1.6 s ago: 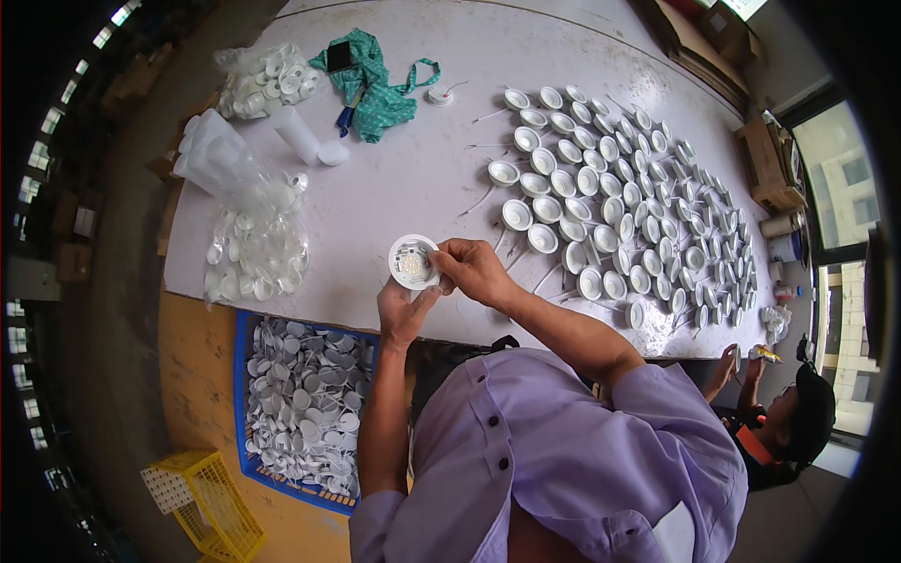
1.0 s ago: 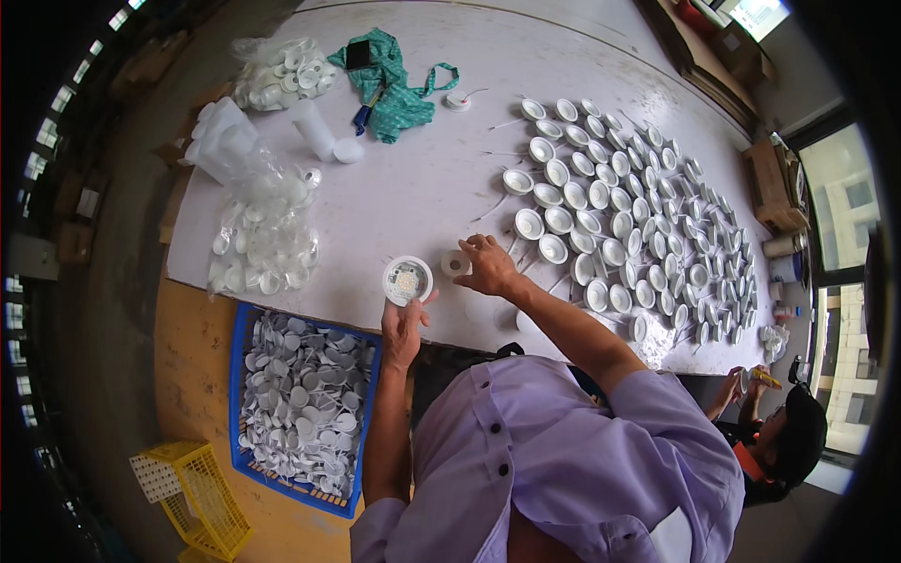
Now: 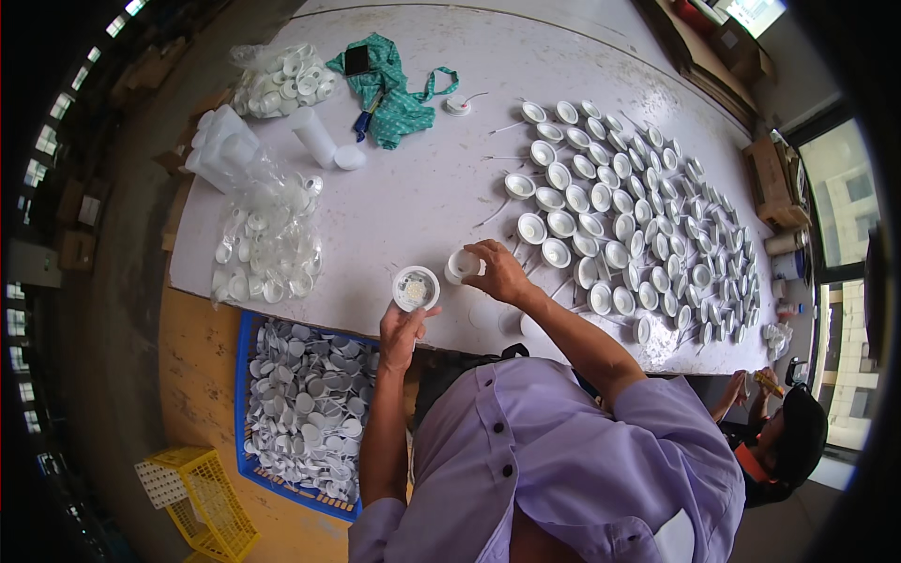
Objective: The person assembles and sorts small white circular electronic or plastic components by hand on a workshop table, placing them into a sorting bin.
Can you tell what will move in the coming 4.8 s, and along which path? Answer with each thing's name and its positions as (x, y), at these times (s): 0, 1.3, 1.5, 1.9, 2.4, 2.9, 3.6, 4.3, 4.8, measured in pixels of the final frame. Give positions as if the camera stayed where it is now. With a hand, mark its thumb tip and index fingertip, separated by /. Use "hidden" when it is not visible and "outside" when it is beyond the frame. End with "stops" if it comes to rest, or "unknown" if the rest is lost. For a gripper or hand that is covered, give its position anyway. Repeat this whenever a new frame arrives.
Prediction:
white round lamp housing with wire: (415, 289) (447, 287) (447, 287) (447, 287) (451, 285) (458, 267) (518, 131) stops
white plastic reflector cone: (466, 262) (446, 288) (446, 288) (447, 288) (450, 286) (458, 268) (518, 131) stops
left hand: (420, 310)/(417, 291) (440, 300)/(444, 284) (439, 299)/(443, 284) (439, 298)/(444, 283) (444, 297)/(446, 281) (456, 279)/(459, 278) (415, 321)/(415, 315) (421, 334)/(423, 328) (427, 313)/(430, 307)
right hand: (467, 281)/(468, 250) (459, 287)/(457, 274) (459, 288)/(457, 273) (458, 288)/(457, 274) (464, 299)/(463, 254) (464, 294)/(451, 248) (513, 149)/(515, 127) (490, 117)/(499, 99) (478, 106)/(473, 104)

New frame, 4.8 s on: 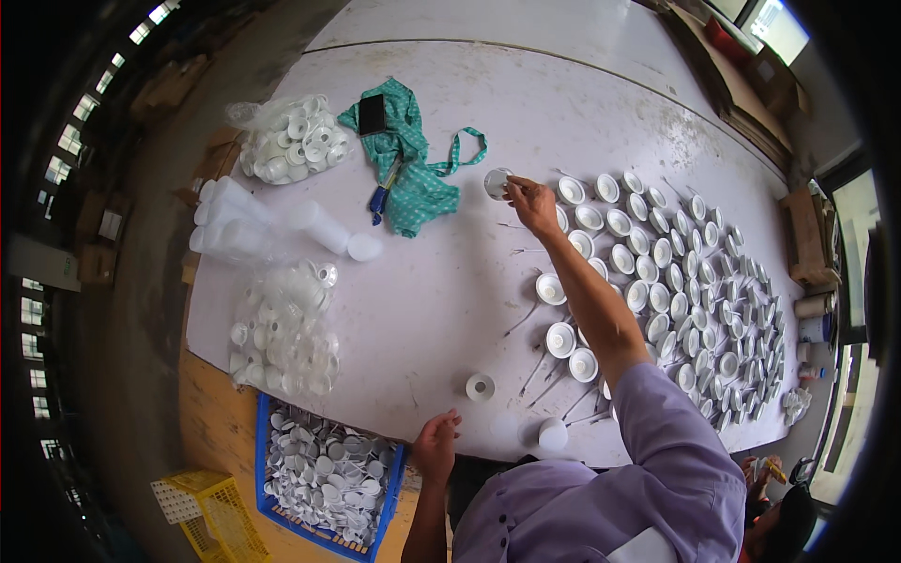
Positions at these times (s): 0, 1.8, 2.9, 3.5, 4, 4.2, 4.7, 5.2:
white round lamp housing with wire: (500, 183) (438, 419) (458, 427) (462, 425) (464, 419) (465, 417) (514, 327) (524, 257)
white plastic reflector cone: (480, 387) (484, 387) (458, 433) (462, 430) (464, 422) (465, 419) (514, 329) (524, 257)
left hand: (448, 423)/(451, 414) (438, 438)/(435, 415) (455, 437)/(458, 420) (459, 434)/(464, 422) (460, 427)/(468, 415) (460, 421)/(466, 409) (443, 409)/(442, 392) (460, 436)/(443, 414)
right hand: (512, 185)/(507, 180) (485, 395)/(488, 365) (472, 424)/(469, 407) (474, 422)/(476, 410) (478, 417)/(481, 405) (474, 445)/(470, 399) (503, 349)/(517, 303) (518, 268)/(531, 240)

